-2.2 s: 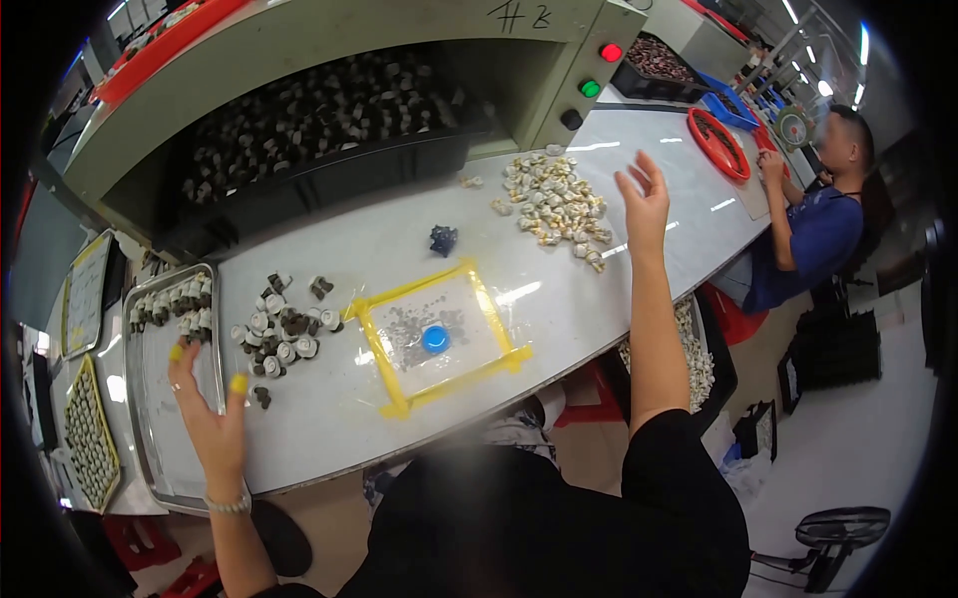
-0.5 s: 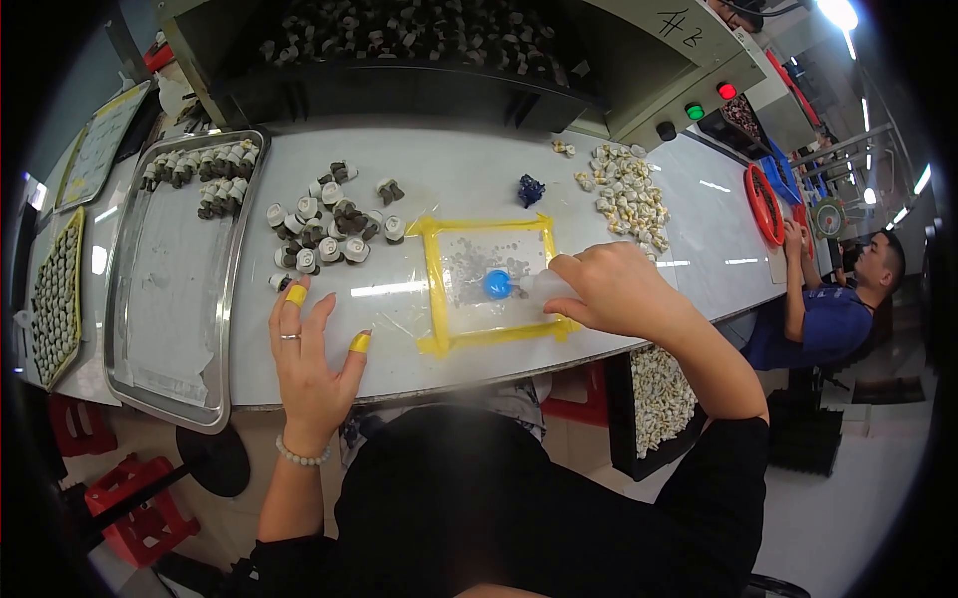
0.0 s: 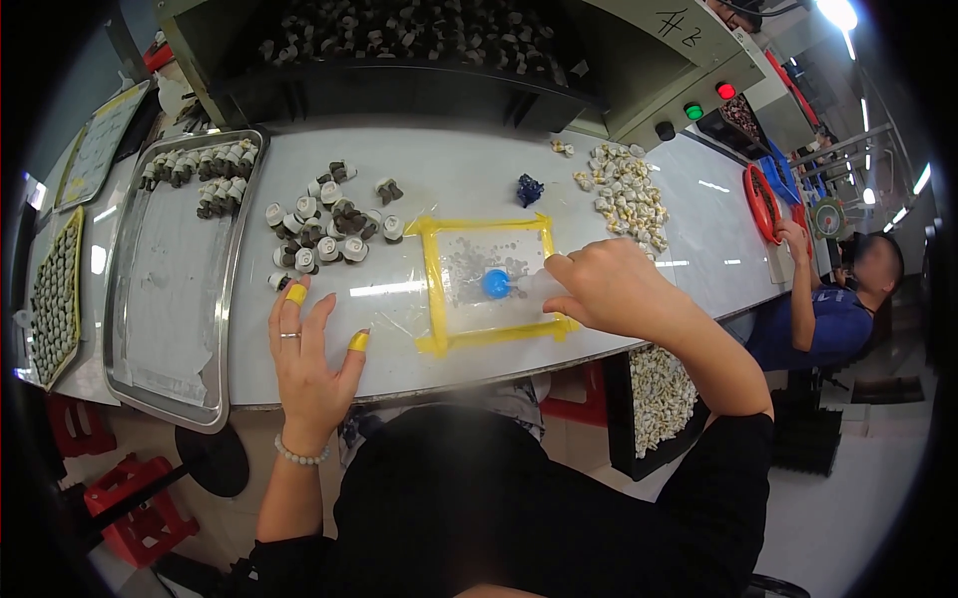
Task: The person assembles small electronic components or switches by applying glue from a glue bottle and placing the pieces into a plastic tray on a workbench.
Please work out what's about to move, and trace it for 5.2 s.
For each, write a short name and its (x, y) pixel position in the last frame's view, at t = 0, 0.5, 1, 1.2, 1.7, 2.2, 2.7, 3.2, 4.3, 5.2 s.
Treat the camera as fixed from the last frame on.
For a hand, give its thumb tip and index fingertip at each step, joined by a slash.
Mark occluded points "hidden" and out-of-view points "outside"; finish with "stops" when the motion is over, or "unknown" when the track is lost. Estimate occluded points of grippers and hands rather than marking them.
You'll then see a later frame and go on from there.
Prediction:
translucent glue bottle: (545, 284) (588, 280) (694, 229) stops
white and dark figurine body: (280, 280) (280, 280) (280, 280) (280, 280) (317, 299) (329, 301) (398, 302) (411, 307) (455, 311) (466, 319)
white and yellow figurine head: hidden hidden hidden hidden (631, 256) (563, 272) (562, 275) (556, 289) (504, 280) (486, 315)
left hand: (352, 340)/(330, 301) (341, 342)/(323, 303) (335, 341)/(318, 301) (307, 338)/(294, 294) (305, 326)/(316, 281) (318, 317)/(319, 284) (388, 315)/(388, 283) (414, 324)/(406, 296) (444, 324)/(440, 298) (452, 330)/(454, 310)
right hand: (552, 307)/(574, 279) (585, 295)/(589, 266) (691, 223)/(702, 219) (691, 227)/(708, 224) (621, 262)/(633, 253) (551, 303)/(557, 273) (568, 294)/(562, 276) (563, 303)/(560, 280) (515, 292)/(504, 269) (496, 328)/(481, 301)

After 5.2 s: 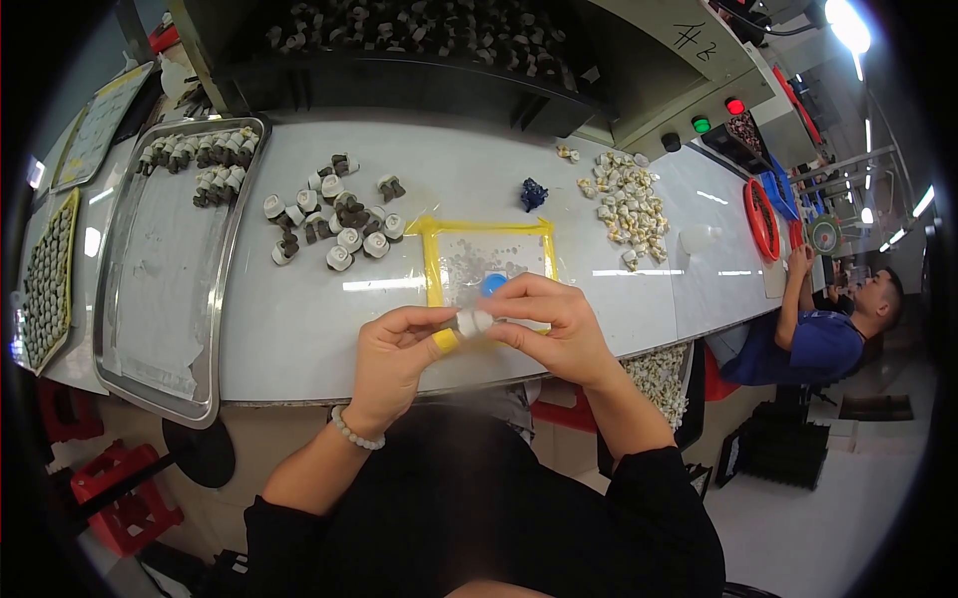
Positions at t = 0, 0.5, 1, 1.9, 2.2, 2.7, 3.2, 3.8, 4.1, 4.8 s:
white and dark figurine body: (463, 323) (448, 332) (322, 329) stops
white and yellow figurine head: (484, 320) (452, 327) (325, 303) stops
white and dark figurine body: (284, 251) (284, 251) (338, 276) (450, 324) (459, 317) (470, 318) (472, 325) (341, 352) hidden hidden
white and yellow figurine head: hidden hidden (611, 260) (515, 285) (500, 286) (505, 289) (491, 323) (342, 325) hidden hidden
white and yellow figurine head: hidden hidden hidden hidden hidden hidden hidden (623, 237) (600, 239) (546, 297)
left hand: (448, 333)/(451, 313) (420, 350)/(418, 328) (334, 313)/(314, 280) (453, 345)/(450, 312) (452, 337)/(453, 299) (457, 332)/(459, 308) (458, 335)/(462, 314) (335, 369)/(335, 343) (366, 300)/(358, 257) (384, 295)/(379, 273)
right hand: (493, 333)/(479, 305) (555, 300)/(553, 277) (612, 271)/(617, 258) (529, 295)/(521, 277) (513, 295)/(504, 279) (519, 302)/(505, 279) (503, 335)/(489, 309) (626, 246)/(626, 227) (595, 256)/(592, 230) (550, 311)/(549, 288)

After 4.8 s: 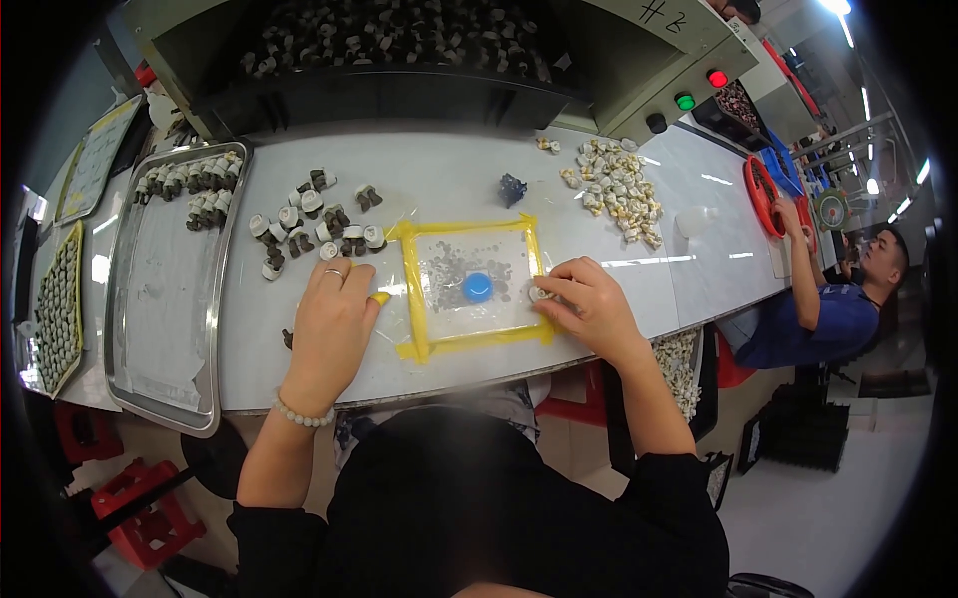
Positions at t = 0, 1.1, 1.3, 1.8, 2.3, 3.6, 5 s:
white and dark figurine body: (329, 253) (426, 323) (439, 319) (457, 320) (459, 328) (342, 345) (342, 345)
white and yellow figurine head: (537, 293) (485, 284) (487, 282) (485, 300) (476, 323) hidden (357, 322)
white and dark figurine body: hidden (334, 252) (334, 252) (334, 252) (334, 252) (356, 276) (462, 325)
white and yellow figurine head: hidden hidden hidden hidden hidden (548, 273) (488, 282)
left hand: (373, 300)/(366, 280) (434, 340)/(438, 306) (438, 340)/(442, 306) (445, 338)/(444, 312) (450, 342)/(448, 322) (368, 295)/(359, 263) (466, 350)/(464, 305)
right hand: (542, 306)/(539, 283) (498, 293)/(485, 277) (500, 292)/(486, 272) (499, 312)/(480, 286) (489, 338)/(471, 311) (551, 286)/(547, 263) (497, 296)/(487, 272)

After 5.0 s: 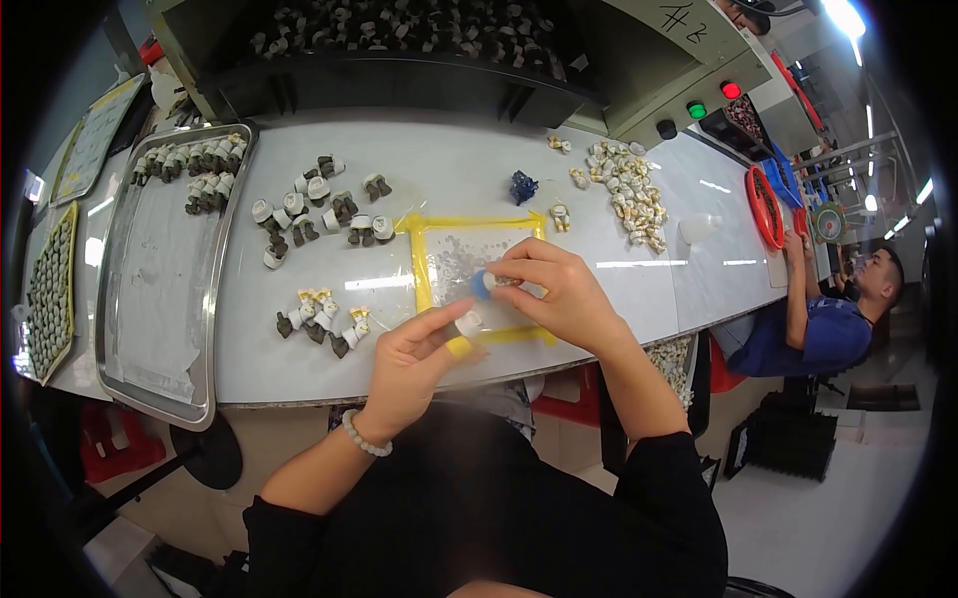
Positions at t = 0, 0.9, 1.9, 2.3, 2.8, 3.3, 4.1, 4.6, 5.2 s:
white and dark figurine body: (465, 323) (476, 335) (359, 347) stops
white and yellow figurine head: (493, 280) (492, 330) (370, 321) stops
white and dark figurine body: (382, 229) (382, 229) (382, 229) (389, 231) (408, 280) (452, 329) (467, 333) (448, 370) (382, 352)
white and yellow figurine head: (560, 217) (560, 217) (533, 270) (533, 274) (490, 283) (493, 280) (488, 328) (461, 356) (398, 330)
left hand: (469, 349)/(468, 303) (465, 348)/(468, 321) (372, 246)/(365, 215) (384, 247)/(383, 220) (408, 297)/(411, 265) (453, 348)/(463, 310) (458, 344)/(457, 322) (440, 391)/(445, 363) (365, 294)/(349, 259)
right hand: (502, 294)/(492, 269) (502, 343)/(488, 319) (548, 285)/(536, 261) (540, 286)/(538, 266) (500, 290)/(491, 273) (502, 289)/(494, 269) (499, 339)/(486, 314) (557, 291)/(551, 274) (580, 266)/(576, 242)

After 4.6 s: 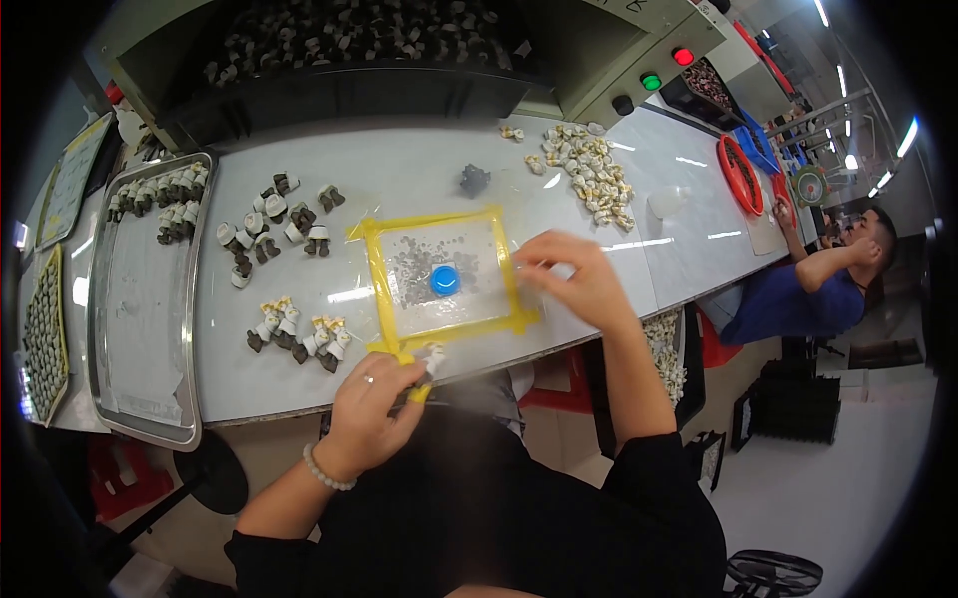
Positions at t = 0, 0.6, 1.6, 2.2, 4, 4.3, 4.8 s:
white and dark figurine body: (421, 369) (353, 361) stops
white and yellow figurine head: (434, 354) (363, 334) stops
white and dark figurine body: (317, 241) (317, 241) (415, 315) (410, 339) (226, 324) (246, 318) (250, 311)
white and yellow figurine head: hidden (545, 244) (503, 279) (490, 283) (236, 300) (250, 292) (261, 284)
left hand: (417, 392)/(418, 363) (333, 301)/(314, 268) (407, 330)/(408, 300) (384, 317)/(410, 315) (243, 338)/(230, 315) (251, 351)/(242, 314) (252, 335)/(254, 292)
right hand: (527, 281)/(519, 265) (549, 253)/(542, 230) (515, 289)/(507, 271) (499, 292)/(492, 275) (414, 350)/(395, 312) (352, 339)/(334, 303) (322, 327)/(309, 303)

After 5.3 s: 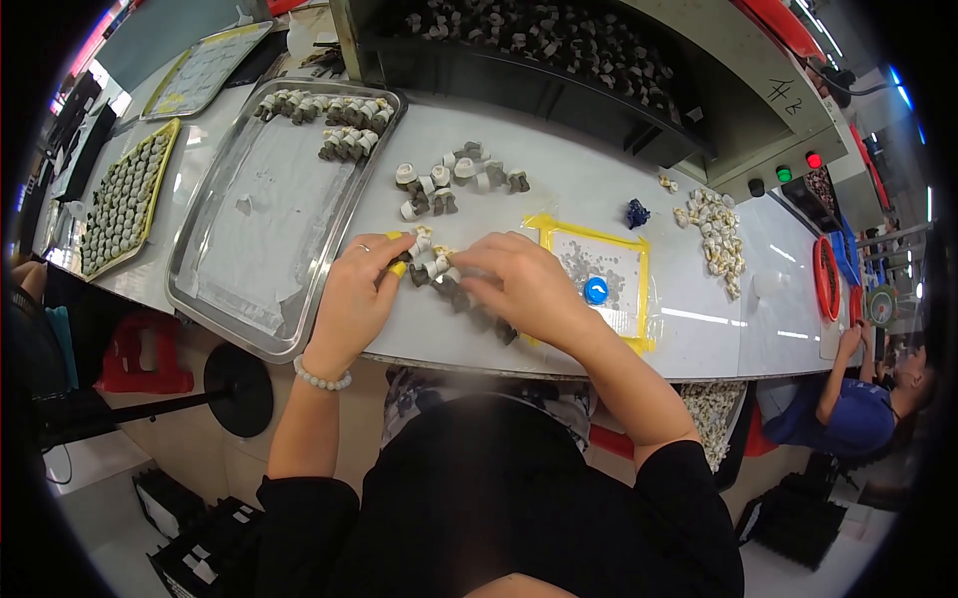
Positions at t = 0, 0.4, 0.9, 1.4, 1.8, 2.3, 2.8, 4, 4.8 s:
white and yellow figurine head: (422, 236) (425, 233) (422, 233) (427, 235) (428, 233) (434, 235) (373, 205) hidden hidden
left hand: (390, 276)/(412, 239) (407, 283)/(419, 249) (427, 293)/(426, 253) (431, 299)/(429, 257) (448, 311)/(437, 265) (457, 308)/(447, 263) (397, 270)/(372, 230) (503, 346)/(483, 296) (510, 343)/(495, 290)
right hand: (469, 284)/(460, 262) (466, 284)/(457, 264) (467, 283)/(460, 260) (482, 299)/(477, 287) (478, 295)/(482, 284) (475, 294)/(482, 278) (580, 306)/(582, 294) (632, 330)/(630, 321) (627, 329)/(626, 320)

